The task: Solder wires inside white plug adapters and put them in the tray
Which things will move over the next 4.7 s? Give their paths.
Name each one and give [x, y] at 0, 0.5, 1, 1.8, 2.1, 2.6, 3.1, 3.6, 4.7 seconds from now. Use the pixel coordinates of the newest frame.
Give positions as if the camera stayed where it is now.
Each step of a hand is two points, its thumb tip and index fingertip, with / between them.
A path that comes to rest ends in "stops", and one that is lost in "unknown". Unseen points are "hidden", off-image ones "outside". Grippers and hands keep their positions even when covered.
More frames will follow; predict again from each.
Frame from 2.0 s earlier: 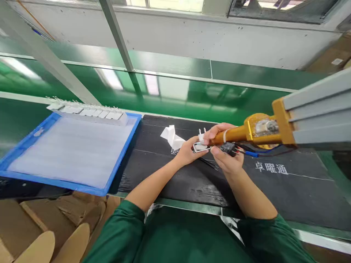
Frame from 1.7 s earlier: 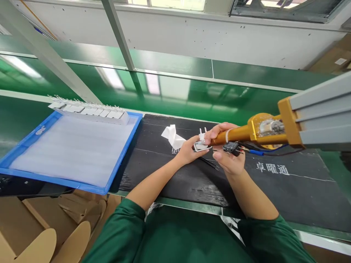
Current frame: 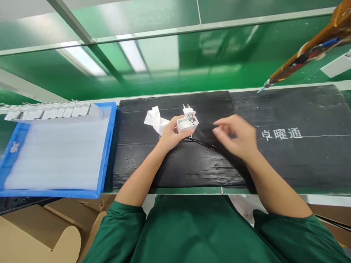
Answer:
white plug adapter: [188, 122] [184, 120] [194, 131] [197, 135] [195, 129] [193, 126] [190, 127] [190, 128] [197, 132]
black tweezers: [203, 144] [205, 136] [228, 131] [221, 133] [228, 132] [217, 128] [191, 146] stops
left hand: [194, 131]/[189, 117] [191, 128]/[188, 115] [199, 137]/[199, 126] [202, 141]/[200, 130] [197, 136]/[198, 125] [189, 128]/[195, 120] [197, 133]/[191, 119] [196, 131]/[191, 120] [196, 132]/[199, 120]
right hand: [215, 129]/[214, 124] [207, 138]/[204, 136] [220, 132]/[221, 130] [214, 134]/[212, 133] [220, 133]/[223, 130] [215, 130]/[208, 129] [203, 139]/[193, 141] [209, 133]/[198, 134] [205, 136]/[203, 130]

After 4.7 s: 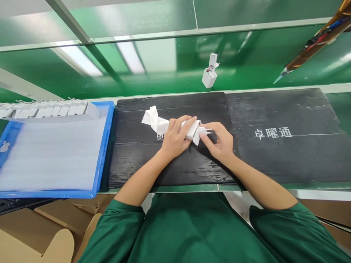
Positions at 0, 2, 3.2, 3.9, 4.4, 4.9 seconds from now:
gold pneumatic dispensing tool: [329, 33] [329, 33] [329, 33] [312, 22] hidden hidden
white plug adapter: [194, 131] [148, 106] [146, 107] stops
white plug adapter: [210, 75] hidden [179, 116] stops
left hand: [193, 131]/[196, 119] [151, 112]/[146, 109] [185, 125]/[177, 109] [182, 124]/[179, 116] [183, 121]/[179, 110] [186, 122]/[180, 110]

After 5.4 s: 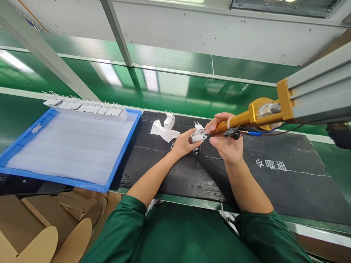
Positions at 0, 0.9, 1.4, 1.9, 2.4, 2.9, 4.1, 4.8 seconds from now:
gold pneumatic dispensing tool: [274, 111] [280, 121] [290, 114] [304, 115] [301, 112] [297, 112] [294, 111] [293, 112]
white plug adapter: [199, 134] [197, 133] [196, 136] [194, 135] [188, 132] [187, 133] [188, 135] [194, 140]
left hand: [202, 142]/[200, 132] [200, 140]/[198, 130] [200, 137]/[197, 132] [198, 136]/[194, 133] [192, 138]/[188, 132] [194, 132]/[189, 123] [187, 135]/[186, 116] [198, 143]/[196, 135]
right hand: [210, 139]/[217, 118] [220, 144]/[225, 121] [241, 139]/[253, 123] [262, 140]/[282, 126] [258, 137]/[278, 124] [252, 139]/[274, 125] [249, 139]/[275, 125] [248, 138]/[273, 125]

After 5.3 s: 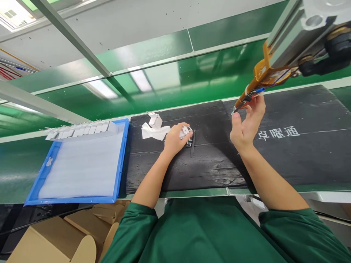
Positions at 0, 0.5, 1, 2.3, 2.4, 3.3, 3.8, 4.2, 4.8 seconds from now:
gold pneumatic dispensing tool: [270, 69] [269, 70] [268, 70] [268, 69] [267, 67] [264, 70] [283, 64] [290, 41] hidden
white plug adapter: [155, 121] [155, 121] [155, 121] [155, 121] [155, 121] [148, 118] [158, 123] [160, 124] [96, 133]
white plug adapter: [185, 132] [187, 132] [189, 131] [168, 129] [165, 132] [157, 120] [169, 122] [170, 123] [104, 131]
left hand: [190, 133]/[188, 126] [192, 133]/[191, 123] [193, 132]/[188, 125] [172, 130]/[163, 125] [171, 133]/[161, 127] [161, 120]/[153, 113] [147, 113]/[158, 110] [152, 113]/[160, 110] [111, 134]/[98, 128]
right hand: [234, 116]/[258, 92] [233, 115]/[258, 91] [233, 116]/[258, 93] [232, 117]/[257, 94] [231, 117]/[257, 94] [231, 116]/[255, 93] [238, 114]/[281, 92] [203, 135]/[195, 135] [203, 132]/[198, 130]

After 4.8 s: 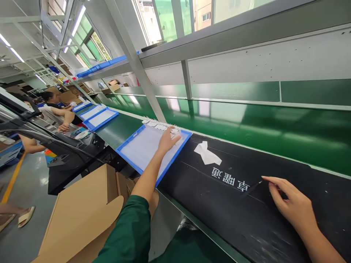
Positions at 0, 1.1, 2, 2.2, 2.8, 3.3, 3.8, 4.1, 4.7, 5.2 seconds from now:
white plug adapter: [172, 131] [165, 135] [149, 131] [145, 127] hidden hidden hidden hidden hidden hidden
white plug adapter: [177, 133] [169, 138] [153, 133] [149, 129] hidden hidden hidden hidden hidden hidden
blue tray with foam liner: [152, 148] [152, 148] [152, 148] [152, 148] [152, 148] [146, 146] [131, 137] [128, 133] [125, 131] [122, 132]
left hand: [180, 137]/[175, 129] [170, 144]/[160, 129] [155, 135]/[146, 128] [149, 132]/[142, 126] [172, 152]/[166, 142] [173, 157]/[176, 149] [151, 145]/[152, 139] [144, 141]/[145, 137] [142, 137]/[141, 135] [137, 134]/[136, 133]
right hand: [271, 185]/[262, 179] [219, 178]/[213, 172] [166, 174]/[164, 171] [165, 174]/[164, 171] [174, 164]/[172, 161] [177, 163]/[176, 160] [176, 164]/[174, 162] [176, 165]/[175, 162] [176, 166]/[176, 164] [175, 168]/[174, 165]

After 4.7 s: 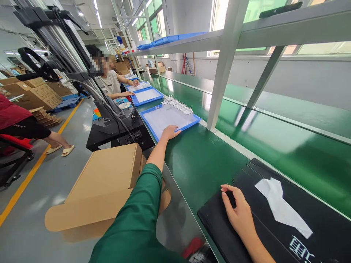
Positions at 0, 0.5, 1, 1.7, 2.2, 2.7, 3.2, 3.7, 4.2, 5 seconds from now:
blue tray with foam liner: [169, 119] [167, 119] [147, 98] [147, 98] [147, 98] [147, 98] [147, 98] [147, 98] [147, 98] hidden
blue tray with foam liner: [146, 96] [146, 96] [146, 96] [146, 96] [146, 96] [146, 96] [162, 112] [189, 152] [202, 163] [223, 177]
left hand: [180, 131]/[179, 128] [176, 126]/[175, 123] [185, 137]/[187, 133] [183, 138]/[180, 130] [180, 137]/[177, 130] [167, 128]/[162, 121] [165, 127]/[163, 125] [194, 193]/[197, 179] [212, 208]/[214, 187] outside
right hand: [224, 193]/[222, 188] [221, 194]/[218, 188] [212, 197]/[210, 189] [212, 196]/[211, 189] [213, 196]/[211, 189] [213, 196]/[211, 189] [213, 196]/[209, 189] [218, 189]/[213, 184] outside outside

